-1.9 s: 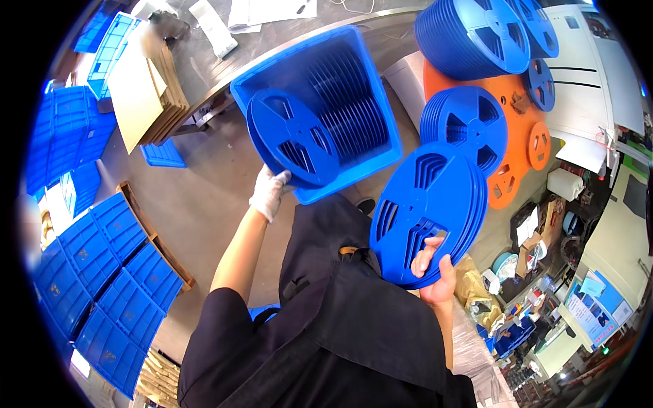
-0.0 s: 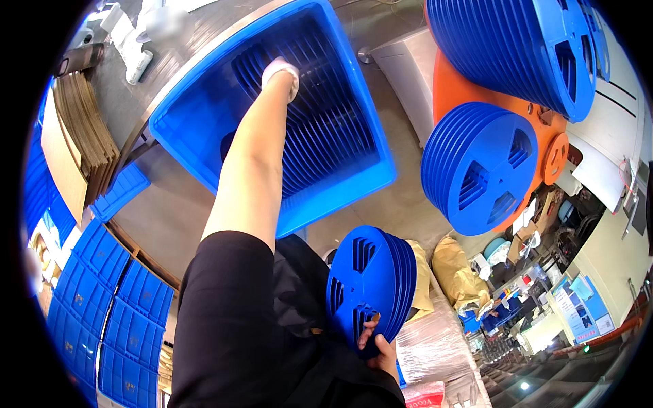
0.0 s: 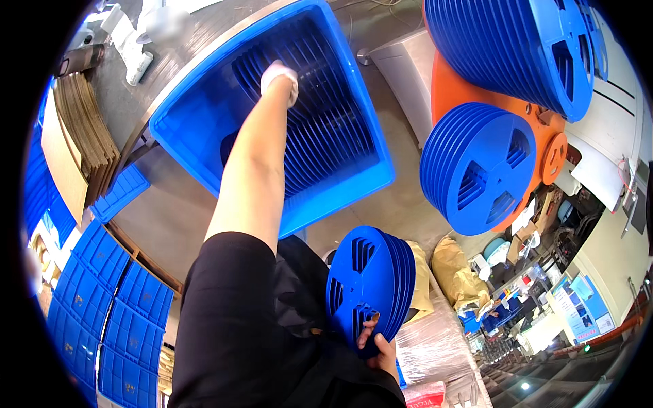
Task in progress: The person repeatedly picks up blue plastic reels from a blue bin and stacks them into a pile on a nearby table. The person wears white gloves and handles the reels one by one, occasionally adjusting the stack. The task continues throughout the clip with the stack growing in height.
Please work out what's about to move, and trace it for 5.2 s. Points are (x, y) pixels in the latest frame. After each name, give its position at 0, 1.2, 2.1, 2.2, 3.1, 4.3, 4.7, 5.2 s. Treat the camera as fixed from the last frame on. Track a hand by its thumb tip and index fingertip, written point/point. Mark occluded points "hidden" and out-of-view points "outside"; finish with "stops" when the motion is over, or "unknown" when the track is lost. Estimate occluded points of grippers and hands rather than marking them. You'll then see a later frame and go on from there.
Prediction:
bunch of blue plastic reels: (369, 292) (410, 361) (377, 319) (381, 310) (360, 292) (389, 341) (374, 329) (418, 324)
blue plastic reel: hidden (235, 354) (359, 334) (365, 323) hidden hidden hidden hidden
small bunch of blue reels: hidden hidden hidden hidden hidden (339, 320) (355, 395) (419, 320)
left hand: (286, 80)/(288, 78) (211, 382)/(199, 371) (360, 373)/(377, 370) (340, 346)/(357, 343) (281, 97)/(284, 93) (393, 350)/(393, 338) (435, 407)/(448, 406) (225, 395)/(221, 397)
right hand: (379, 337)/(369, 323) (419, 380)/(419, 360) (426, 320)/(404, 322) (430, 313)/(407, 318) (390, 329)/(380, 324) (370, 377)/(392, 325) (426, 361)/(439, 327) (465, 356)/(458, 344)

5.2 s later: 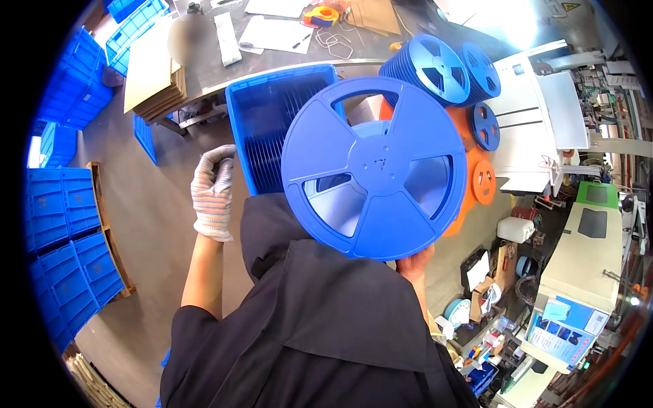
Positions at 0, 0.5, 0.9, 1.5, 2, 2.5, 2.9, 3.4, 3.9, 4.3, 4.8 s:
bunch of blue plastic reels: (375, 175) (371, 172) (379, 159) (377, 174) (392, 174) (383, 160) (379, 156) (371, 177) (403, 168) (405, 155) (418, 137)
small bunch of blue reels: (375, 166) (369, 160) (339, 152) (212, 151) (209, 134) (245, 136) (321, 151) (243, 138) (207, 125) (222, 121) (272, 116)
left hand: (228, 160)/(231, 149) (303, 193)/(310, 172) (345, 172)/(306, 148) (194, 180)/(240, 156) (186, 165)/(236, 140) (264, 152)/(265, 126) (316, 173)/(318, 144) (219, 163)/(270, 151) (180, 157)/(221, 126) (207, 133)/(248, 120) (304, 143)/(310, 133)
right hand: (426, 227)/(414, 213) (424, 224)/(409, 211) (357, 235)/(363, 203) (450, 215)/(422, 217) (466, 237)/(447, 227) (466, 217)/(440, 198) (390, 188)/(376, 166) (424, 199)/(402, 187) (483, 228)/(463, 215) (486, 219)/(470, 203) (481, 218)/(447, 187)

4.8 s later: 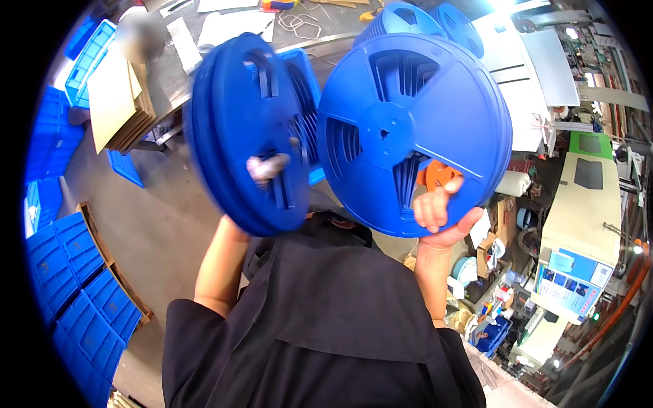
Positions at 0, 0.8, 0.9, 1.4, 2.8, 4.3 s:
bunch of blue plastic reels: (411, 136) (396, 195) (402, 201) (383, 171) (339, 194) (343, 195)
small bunch of blue reels: (248, 135) (247, 135) (244, 135) (241, 137) (257, 114) (242, 157)
left hand: (288, 158)/(293, 142) (235, 173)/(283, 146) (222, 175)/(274, 146) (229, 185)/(277, 147) (258, 123)/(264, 124) (235, 162)/(240, 164)
right hand: (484, 216)/(448, 187) (445, 213)/(423, 201) (446, 213)/(425, 201) (418, 206)/(399, 193) (356, 209)/(347, 215) (356, 213)/(348, 215)

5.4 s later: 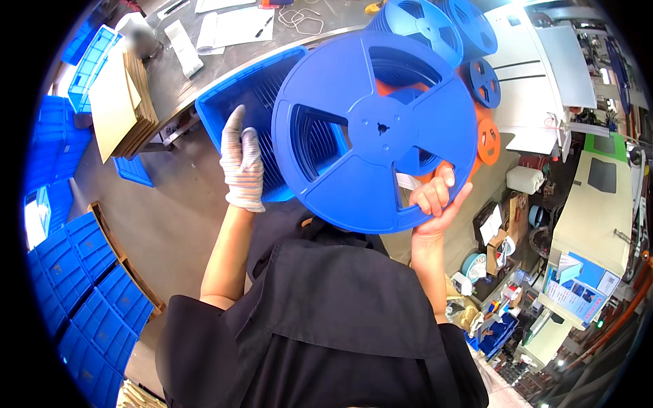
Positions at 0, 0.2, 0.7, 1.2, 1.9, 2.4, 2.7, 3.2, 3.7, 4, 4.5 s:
bunch of blue plastic reels: (377, 133) (379, 134) (388, 146) (377, 143) (425, 142) (420, 135) (413, 128) (411, 134) hidden hidden hidden
small bunch of blue reels: hidden hidden hidden (255, 137) (228, 125) (211, 127) (239, 125) (249, 124) (270, 136) (321, 132) (302, 146)
blue plastic reel: hidden hidden hidden hidden hidden hidden hidden hidden (348, 120) (407, 119) (422, 124)
left hand: (250, 130)/(242, 110) (309, 131)/(306, 96) (296, 130)/(284, 107) (280, 161)/(304, 143) (206, 158)/(255, 140) (196, 147)/(234, 115) (261, 141)/(280, 129) (282, 147)/(281, 128) (307, 158)/(335, 140) (337, 135)/(355, 139) (304, 161)/(326, 160)
right hand: (472, 183)/(452, 185) (477, 188)/(451, 188) (485, 201)/(447, 193) (417, 193)/(400, 175) (498, 213)/(483, 182) (489, 200)/(487, 178) (496, 200)/(480, 165) (499, 216)/(475, 181) (379, 205)/(368, 184) (373, 133)/(393, 118) (392, 150)/(405, 136)

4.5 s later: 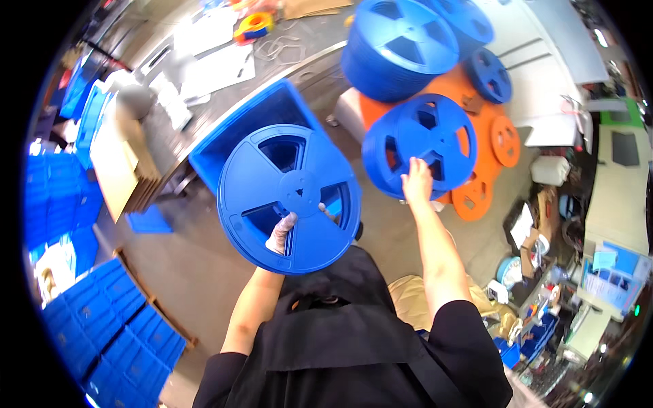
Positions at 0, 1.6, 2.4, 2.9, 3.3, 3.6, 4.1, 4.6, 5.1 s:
small bunch of blue reels: (290, 198) (199, 199) (214, 208) (233, 207) (252, 168) (259, 162) (257, 201) hidden hidden
left hand: (292, 215)/(320, 207) (229, 210)/(238, 190) (205, 240)/(250, 204) (238, 204)/(249, 199) (255, 172)/(261, 172) (260, 163)/(267, 165) (257, 208)/(259, 211) (259, 244)/(258, 243) (289, 263)/(284, 261)
right hand: (402, 176)/(414, 158) (479, 200)/(467, 173) (357, 204)/(354, 175) (342, 257)/(337, 253) (362, 267)/(358, 264) (357, 277)/(355, 274) (361, 265)/(359, 262) (383, 210)/(397, 188) (384, 191)/(395, 168)

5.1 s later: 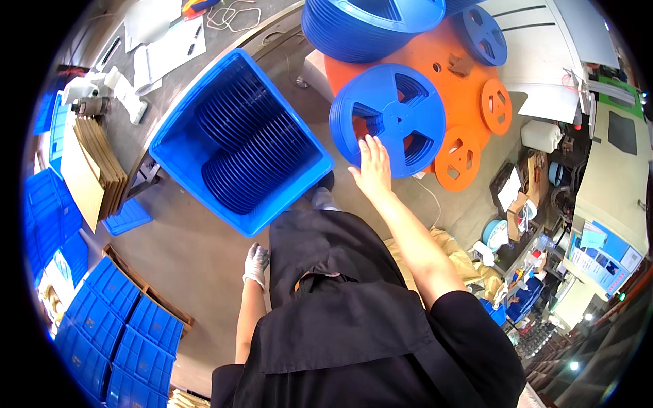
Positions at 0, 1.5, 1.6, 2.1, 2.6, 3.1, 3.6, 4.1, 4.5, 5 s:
short stack of blue reels: (389, 119) (414, 127) (414, 128) (409, 123) (405, 122) (400, 119) (386, 117) (383, 115) (382, 126) (383, 126)
left hand: (261, 247)/(257, 243) (216, 149)/(215, 148) (206, 154)/(205, 149) (215, 163)/(212, 159) (210, 158)/(206, 152) (231, 163)/(217, 157) (274, 206)/(270, 194) (277, 209)/(273, 199) (283, 211)/(279, 201) (282, 212)/(278, 202)
right hand: (352, 167)/(363, 141) (347, 146)/(356, 133) (348, 148)/(357, 135) (343, 142)/(353, 129) (341, 141)/(351, 127) (333, 144)/(345, 142) (327, 142)/(337, 131) (323, 158)/(337, 137) (323, 166)/(338, 143) (325, 169)/(344, 141)

